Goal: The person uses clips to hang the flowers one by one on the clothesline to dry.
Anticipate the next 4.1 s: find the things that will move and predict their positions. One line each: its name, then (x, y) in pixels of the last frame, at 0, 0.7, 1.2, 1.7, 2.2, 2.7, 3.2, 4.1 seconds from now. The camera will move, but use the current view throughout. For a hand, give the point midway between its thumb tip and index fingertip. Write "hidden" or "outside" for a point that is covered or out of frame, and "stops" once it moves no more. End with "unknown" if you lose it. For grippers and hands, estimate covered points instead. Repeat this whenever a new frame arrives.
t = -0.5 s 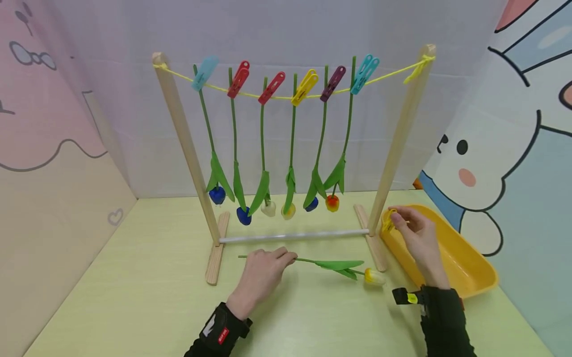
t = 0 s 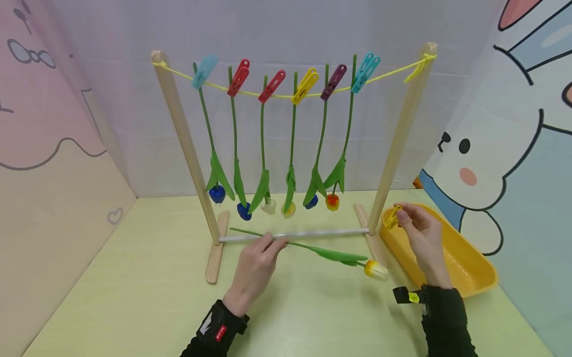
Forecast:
yellow tulip with green stem: (317, 250) (300, 239) (319, 213) (356, 181) (374, 151) (374, 135) (372, 132) (371, 132)
yellow clothespin: (393, 217) (403, 212) (410, 187) (426, 128) (424, 86) (422, 52) (401, 57) (392, 67)
left hand: (287, 245) (285, 234) (319, 211) (355, 177) (374, 143) (376, 125) stops
right hand: (396, 209) (409, 206) (417, 179) (436, 118) (433, 71) (434, 31) (409, 32) (398, 43)

